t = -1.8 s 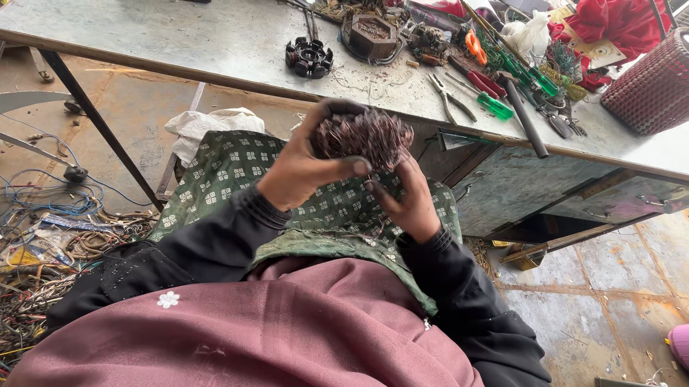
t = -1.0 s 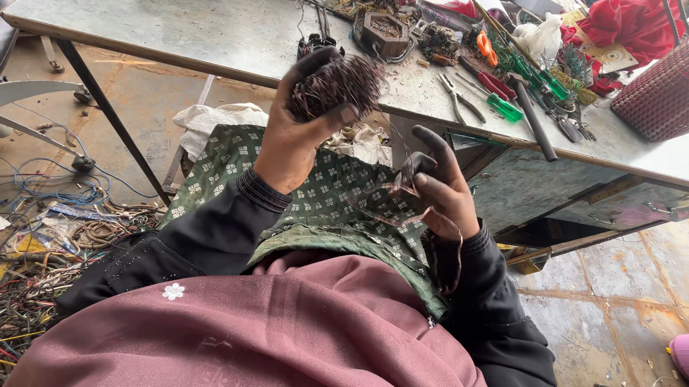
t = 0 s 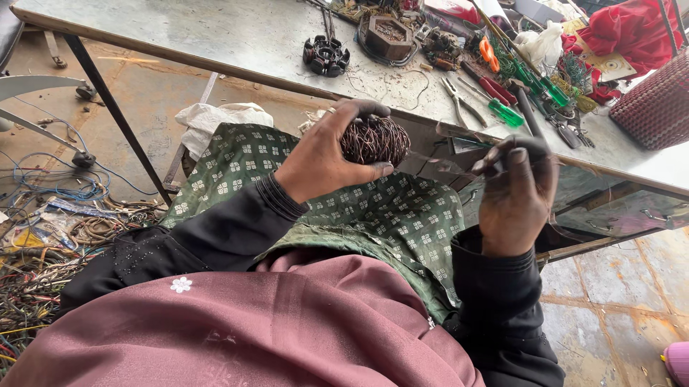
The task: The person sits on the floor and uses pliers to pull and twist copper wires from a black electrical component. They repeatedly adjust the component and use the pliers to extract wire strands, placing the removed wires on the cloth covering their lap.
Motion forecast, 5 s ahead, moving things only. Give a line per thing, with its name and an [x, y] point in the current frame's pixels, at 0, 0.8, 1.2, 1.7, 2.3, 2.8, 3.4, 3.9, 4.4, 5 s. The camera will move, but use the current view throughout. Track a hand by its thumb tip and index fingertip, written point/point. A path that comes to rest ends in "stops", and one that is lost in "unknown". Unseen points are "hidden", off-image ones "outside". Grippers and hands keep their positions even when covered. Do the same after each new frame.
ball of copper wire: [374, 141] [343, 98] [244, 20] [258, 27] [306, 118] [236, 24] [269, 33] [379, 109] [408, 199] [430, 191]
left hand: [388, 173]/[382, 110] [366, 132]/[351, 66] [275, 42]/outside [286, 50]/outside [309, 157]/[325, 91] [260, 46]/outside [292, 49]/outside [367, 122]/[396, 121] [395, 211]/[429, 200] [393, 188]/[403, 144]
right hand: [521, 153]/[514, 148] [456, 169]/[451, 133] [472, 202]/[450, 204] [637, 170]/[604, 172] [489, 160]/[510, 135] [521, 229]/[509, 215] [485, 204]/[479, 175] [611, 296]/[595, 262] [407, 229]/[430, 154] [420, 228]/[454, 160]

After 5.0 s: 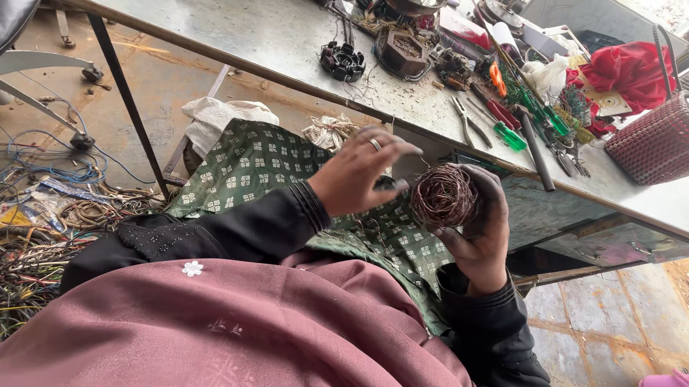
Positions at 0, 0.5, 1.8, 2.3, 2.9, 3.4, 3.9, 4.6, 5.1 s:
ball of copper wire: [445, 197] [471, 174] [532, 151] [461, 165] [453, 151] [422, 159] [479, 160] [467, 165] [455, 161]
left hand: [405, 192]/[420, 149] [392, 159]/[404, 146] [399, 160]/[408, 134] [401, 191]/[407, 164] [368, 186]/[374, 171] [359, 149]/[365, 142] [337, 199]/[349, 173] [318, 71]/[354, 78] [363, 123]/[325, 13]
right hand: [432, 231]/[470, 169] [458, 199]/[505, 158] [523, 169]/[554, 145] [442, 185]/[490, 155] [436, 168]/[472, 144] [410, 178]/[434, 142] [460, 163]/[498, 141] [454, 174]/[485, 147] [443, 174]/[470, 143]

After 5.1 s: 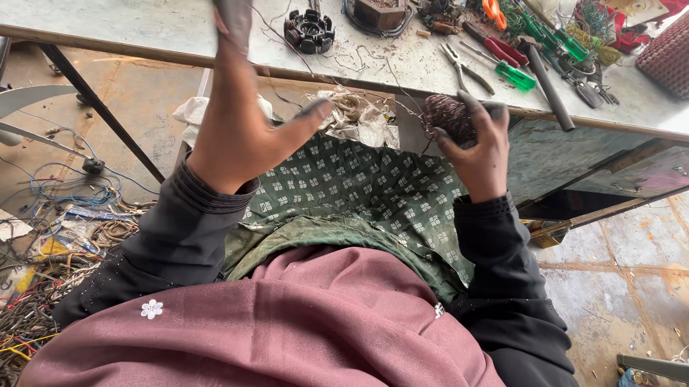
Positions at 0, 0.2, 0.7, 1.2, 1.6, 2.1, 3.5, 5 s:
ball of copper wire: [449, 117] [467, 113] [468, 113] [478, 106] [495, 98] [460, 111] [463, 113] [459, 104]
left hand: [320, 102]/outside [322, 98]/outside [291, 119]/[305, 109] [250, 102]/[256, 99] [216, 54]/[208, 47] [208, 44]/outside [371, 148]/[380, 136] [381, 172]/[382, 155]
right hand: [438, 134]/[464, 93] [451, 128]/[483, 88] [455, 127]/[486, 89] [461, 119]/[498, 86] [475, 109]/[519, 82] [445, 128]/[474, 94] [446, 127]/[479, 92] [445, 125]/[477, 87]

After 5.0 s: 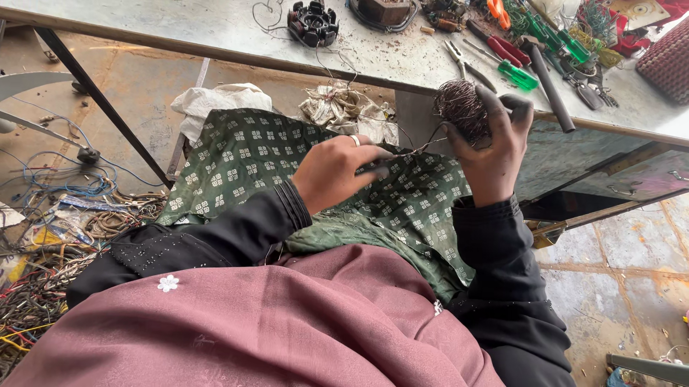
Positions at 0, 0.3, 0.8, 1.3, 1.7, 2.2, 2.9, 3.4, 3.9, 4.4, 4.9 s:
ball of copper wire: [463, 109] [449, 113] [403, 148] [391, 179] [403, 180] [408, 170] [392, 164] [387, 186] [388, 161] [390, 147] [401, 140]
left hand: [385, 174]/[386, 157] [377, 150]/[376, 153] [354, 125]/[359, 136] [360, 128]/[363, 141] [365, 147]/[368, 143] [367, 171]/[379, 159] [381, 145]/[383, 164] [369, 127]/[368, 159] [360, 117]/[354, 159] [357, 125]/[357, 169] [376, 159]/[380, 154]
right hand: [448, 130]/[481, 93] [436, 132]/[465, 95] [398, 169]/[401, 128] [397, 202]/[385, 161] [416, 200]/[395, 163] [421, 189]/[405, 152] [396, 178]/[390, 145] [397, 185]/[384, 164] [392, 162]/[386, 148] [407, 142]/[392, 135] [414, 139]/[412, 125]

